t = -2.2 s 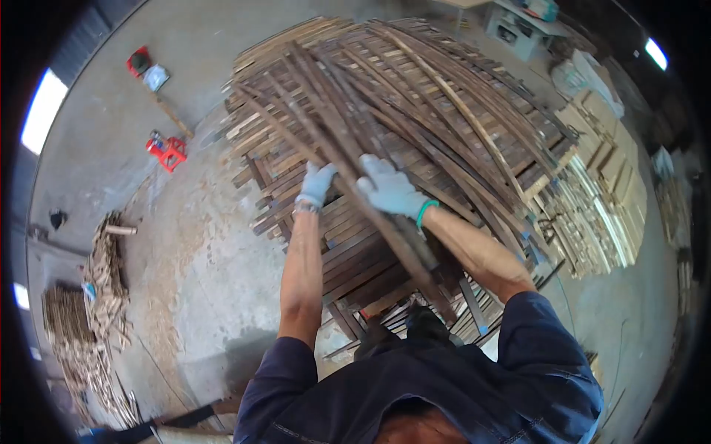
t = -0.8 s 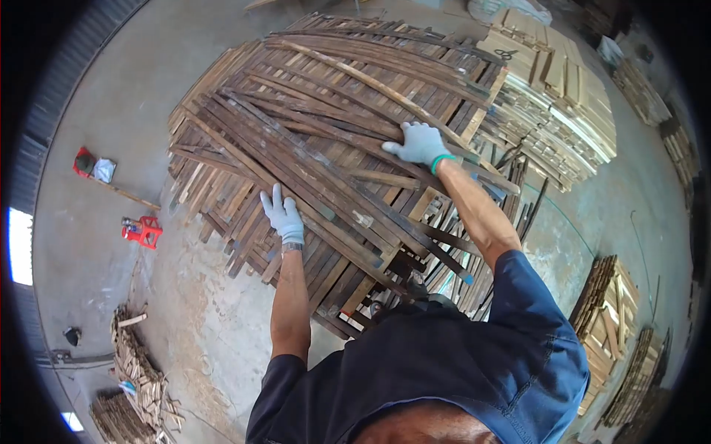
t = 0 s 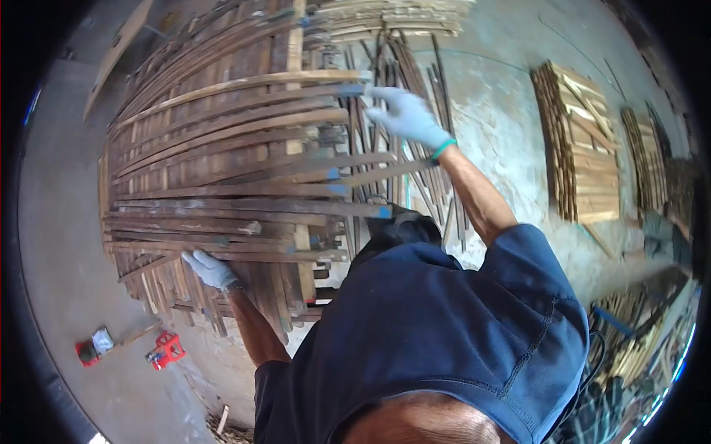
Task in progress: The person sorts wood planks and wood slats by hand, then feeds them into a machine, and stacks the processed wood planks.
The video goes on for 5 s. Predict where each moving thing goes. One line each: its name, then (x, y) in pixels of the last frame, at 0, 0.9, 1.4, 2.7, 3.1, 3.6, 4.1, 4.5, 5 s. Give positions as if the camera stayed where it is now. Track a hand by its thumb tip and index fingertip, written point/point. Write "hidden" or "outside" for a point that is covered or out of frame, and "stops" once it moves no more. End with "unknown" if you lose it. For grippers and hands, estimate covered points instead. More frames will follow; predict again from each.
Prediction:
bundle of long brown wood slats: (420, 139) (420, 139) (420, 139) (420, 139) (420, 139) (420, 139) (420, 139) (440, 139) (441, 134)
left hand: (196, 252)/(184, 253) (396, 310)/(372, 290) (462, 244)/(463, 250) (490, 120)/(488, 122) (459, 122)/(459, 121) (447, 128)/(445, 127) stops
right hand: (369, 111)/(372, 93) (520, 225)/(520, 223) (560, 134)/(555, 126) (438, 67)/(436, 65) (409, 119)/(394, 119) (412, 119)/(398, 123) (411, 126)/(401, 131) (420, 130)/(408, 127) (424, 124)/(413, 122)

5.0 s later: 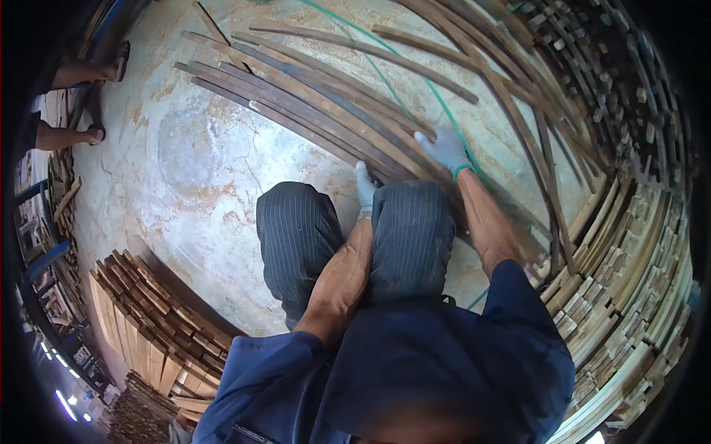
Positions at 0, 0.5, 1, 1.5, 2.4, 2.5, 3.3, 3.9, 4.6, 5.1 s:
bundle of long brown wood slats: (372, 135) (338, 136) (336, 154) (341, 173) (447, 211) (475, 220) (368, 158) (384, 144) (439, 173) (295, 138)
green plastic strap: (444, 108) (444, 108) (444, 108) (440, 115) (575, 232) (555, 233) (414, 91) stops
left hand: (368, 165)/(373, 169) (363, 165)/(365, 169) (373, 155)/(347, 165) (376, 156)/(351, 166) (372, 164)/(389, 168) (375, 165)/(406, 171) (361, 162)/(379, 157) (346, 170)/(365, 166) (322, 135)/(326, 128) (310, 159)/(324, 149)
right hand: (417, 135)/(434, 128) (413, 156)/(416, 152) (383, 148)/(393, 140) (388, 152)/(395, 147) (652, 150)/(660, 146) (624, 145)/(636, 136) (408, 144)/(422, 156) (402, 159)/(415, 154) (362, 143)/(376, 131) (367, 165)/(366, 152)

